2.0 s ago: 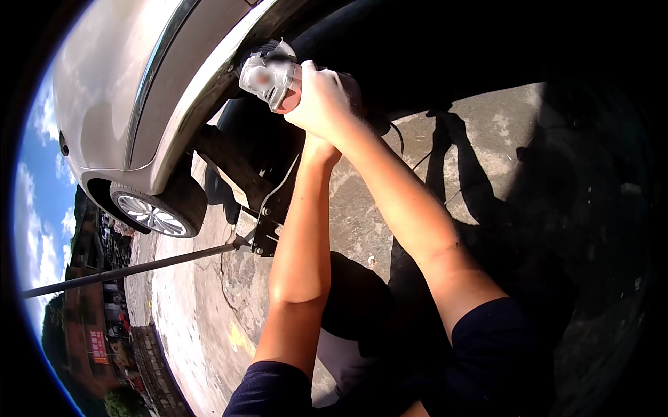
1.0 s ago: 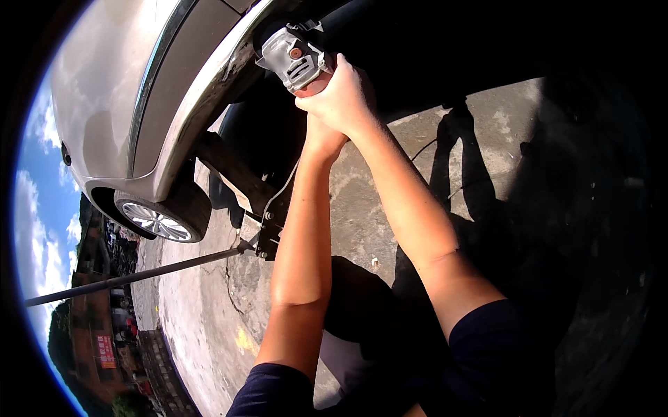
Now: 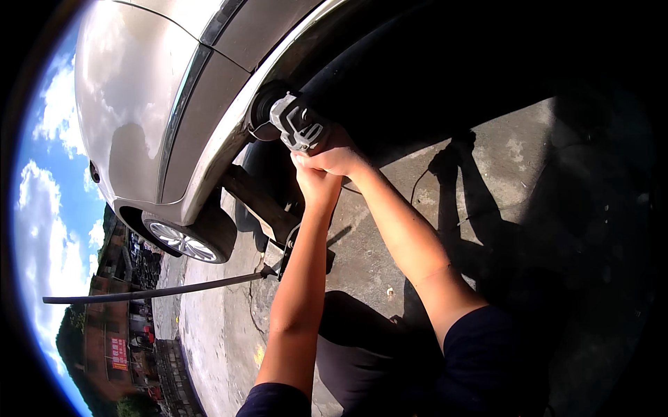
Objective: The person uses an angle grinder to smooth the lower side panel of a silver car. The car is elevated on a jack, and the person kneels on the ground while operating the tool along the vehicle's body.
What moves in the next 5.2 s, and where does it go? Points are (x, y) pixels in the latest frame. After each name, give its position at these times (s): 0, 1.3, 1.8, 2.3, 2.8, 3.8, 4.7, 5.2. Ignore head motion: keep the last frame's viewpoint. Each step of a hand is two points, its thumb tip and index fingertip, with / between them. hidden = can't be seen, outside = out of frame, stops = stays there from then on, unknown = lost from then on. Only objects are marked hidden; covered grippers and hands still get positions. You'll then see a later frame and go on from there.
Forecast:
orange and silver angle grinder: (303, 131) (292, 158) (327, 120) (310, 132) (284, 157) (290, 152) stops
left hand: (336, 152)/(310, 140) (339, 186)/(315, 165) (379, 155)/(366, 128) (367, 156)/(354, 134) (339, 183)/(328, 164) (340, 177)/(329, 154) (344, 173)/(332, 149) (346, 177)/(336, 155)
right hand: (299, 157)/(293, 132) (290, 181)/(296, 160) (322, 144)/(340, 118) (306, 158)/(324, 128) (283, 183)/(300, 152) (286, 179)/(307, 152) stops

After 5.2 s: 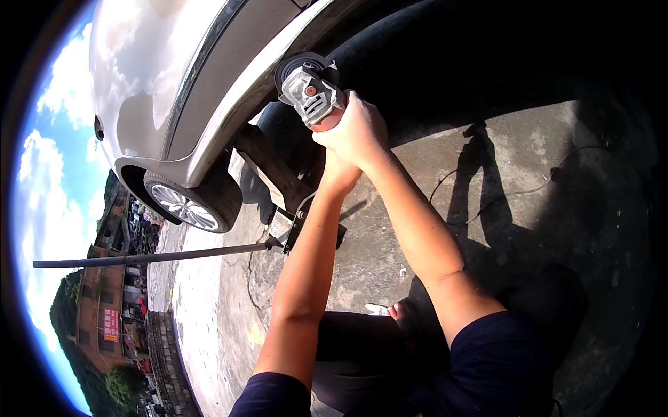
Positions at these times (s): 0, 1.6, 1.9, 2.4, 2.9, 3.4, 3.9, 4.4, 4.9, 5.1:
orange and silver angle grinder: (318, 105) (315, 104) (312, 106) (314, 104) (312, 113) (314, 114) (296, 127) (285, 134) (273, 143) (273, 135)
left hand: (374, 141)/(364, 118) (383, 140)/(374, 115) (386, 138)/(378, 115) (387, 136)/(380, 115) (385, 139)/(376, 118) (358, 134)/(350, 124) (328, 149)/(308, 145) (314, 166)/(284, 159) (289, 179)/(260, 169) (286, 174)/(257, 161)
right hand: (315, 134)/(339, 106) (318, 128)/(343, 104) (317, 126)/(339, 102) (316, 131)/(342, 102) (317, 137)/(337, 110) (316, 139)/(323, 112) (295, 151)/(292, 137) (284, 160)/(271, 144) (268, 157)/(256, 140) (270, 149)/(258, 131)

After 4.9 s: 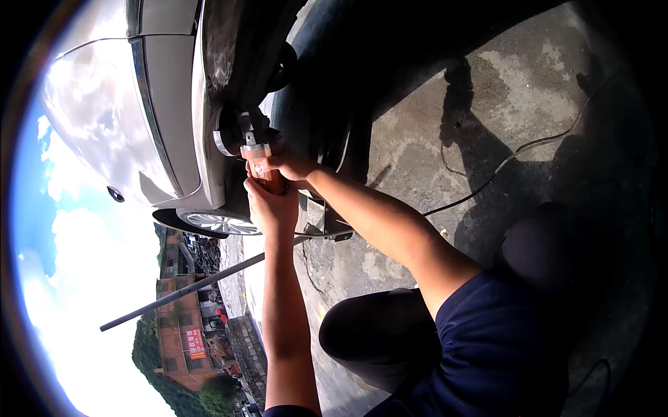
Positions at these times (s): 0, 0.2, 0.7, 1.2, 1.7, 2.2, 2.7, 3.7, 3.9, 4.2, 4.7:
orange and silver angle grinder: (259, 152) (255, 145) (257, 138) (261, 147) (264, 147) (266, 139) (268, 145) (266, 146) (265, 147) (266, 143) (264, 150)
left hand: (290, 178)/(258, 179) (285, 175)/(251, 174) (286, 171)/(254, 167) (292, 176)/(260, 178) (295, 176)/(263, 183) (289, 174)/(260, 178) (290, 187)/(264, 187) (287, 185)/(259, 187) (289, 187)/(260, 189) (289, 182)/(259, 186) (289, 190)/(259, 197)
right hand: (256, 170)/(241, 157) (252, 163)/(237, 149) (253, 157)/(241, 142) (261, 166)/(245, 153) (268, 156)/(248, 150) (269, 142)/(247, 139) (272, 152)/(250, 150) (271, 150)/(248, 147) (270, 153)/(246, 150) (271, 147)/(247, 144) (265, 156)/(247, 152)

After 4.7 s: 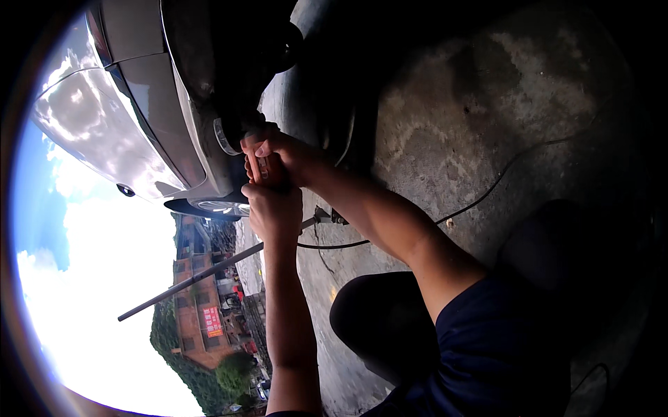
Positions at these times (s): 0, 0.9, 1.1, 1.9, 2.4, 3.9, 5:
orange and silver angle grinder: (260, 146) (260, 134) (259, 141) (309, 97) (310, 88) (262, 135) (252, 138)
left hand: (288, 183)/(258, 191) (295, 169)/(255, 182) (288, 182)/(257, 189) (362, 123)/(334, 120) (359, 112)/(330, 107) (281, 180)/(259, 175) (268, 186)/(245, 186)
right hand: (260, 153)/(243, 148) (261, 141)/(241, 137) (262, 150)/(241, 144) (310, 136)/(298, 117) (309, 123)/(297, 105) (265, 145)/(250, 144) (253, 152)/(235, 147)

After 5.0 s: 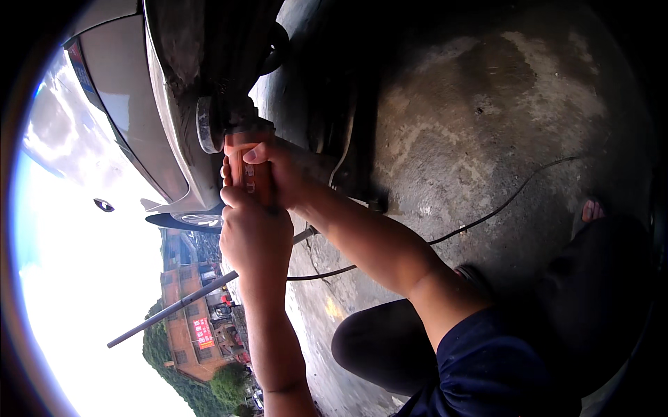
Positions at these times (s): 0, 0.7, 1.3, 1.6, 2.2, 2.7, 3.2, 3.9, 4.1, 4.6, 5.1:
orange and silver angle grinder: (246, 142) (251, 159) (254, 162) (253, 162) (266, 144) (305, 66) (308, 60) (301, 79) (308, 60) (307, 72) (311, 73)
left hand: (268, 201)/(239, 201) (282, 212)/(248, 216) (288, 213)/(256, 216) (286, 215)/(254, 219) (306, 191)/(270, 190) (346, 92)/(317, 91) (352, 87)/(320, 85) (333, 94)/(304, 100) (334, 86)/(305, 87) (356, 80)/(320, 72) (353, 87)/(328, 86)
right hand: (249, 160)/(225, 154) (255, 170)/(229, 167) (258, 168)/(231, 170) (254, 171)/(231, 172) (266, 168)/(247, 157) (301, 116)/(285, 85) (305, 116)/(283, 85) (306, 129)/(286, 101) (299, 116)/(282, 85) (305, 112)/(292, 83) (311, 116)/(297, 85)

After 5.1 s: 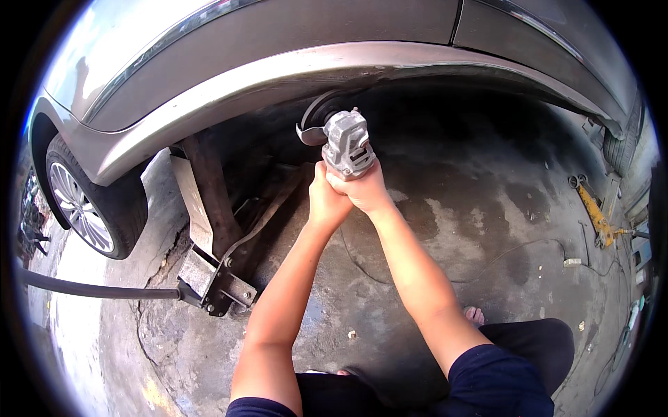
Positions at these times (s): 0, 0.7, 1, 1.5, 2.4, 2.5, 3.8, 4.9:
orange and silver angle grinder: (347, 148) (343, 141) (339, 143) (317, 159) (357, 155) (353, 154) (324, 147) (348, 143)
left hand: (360, 179)/(335, 165) (358, 166)/(334, 145) (353, 165)/(331, 144) (352, 183)/(334, 162) (353, 197)/(332, 180) (351, 193)/(330, 177) (321, 175)/(303, 161) (376, 184)/(355, 157)
right hand: (325, 176)/(333, 146) (325, 170)/(335, 136) (322, 172)/(332, 133) (328, 200)/(340, 150) (333, 186)/(339, 157) (329, 184)/(336, 155) (313, 179)/(307, 150) (331, 174)/(345, 148)

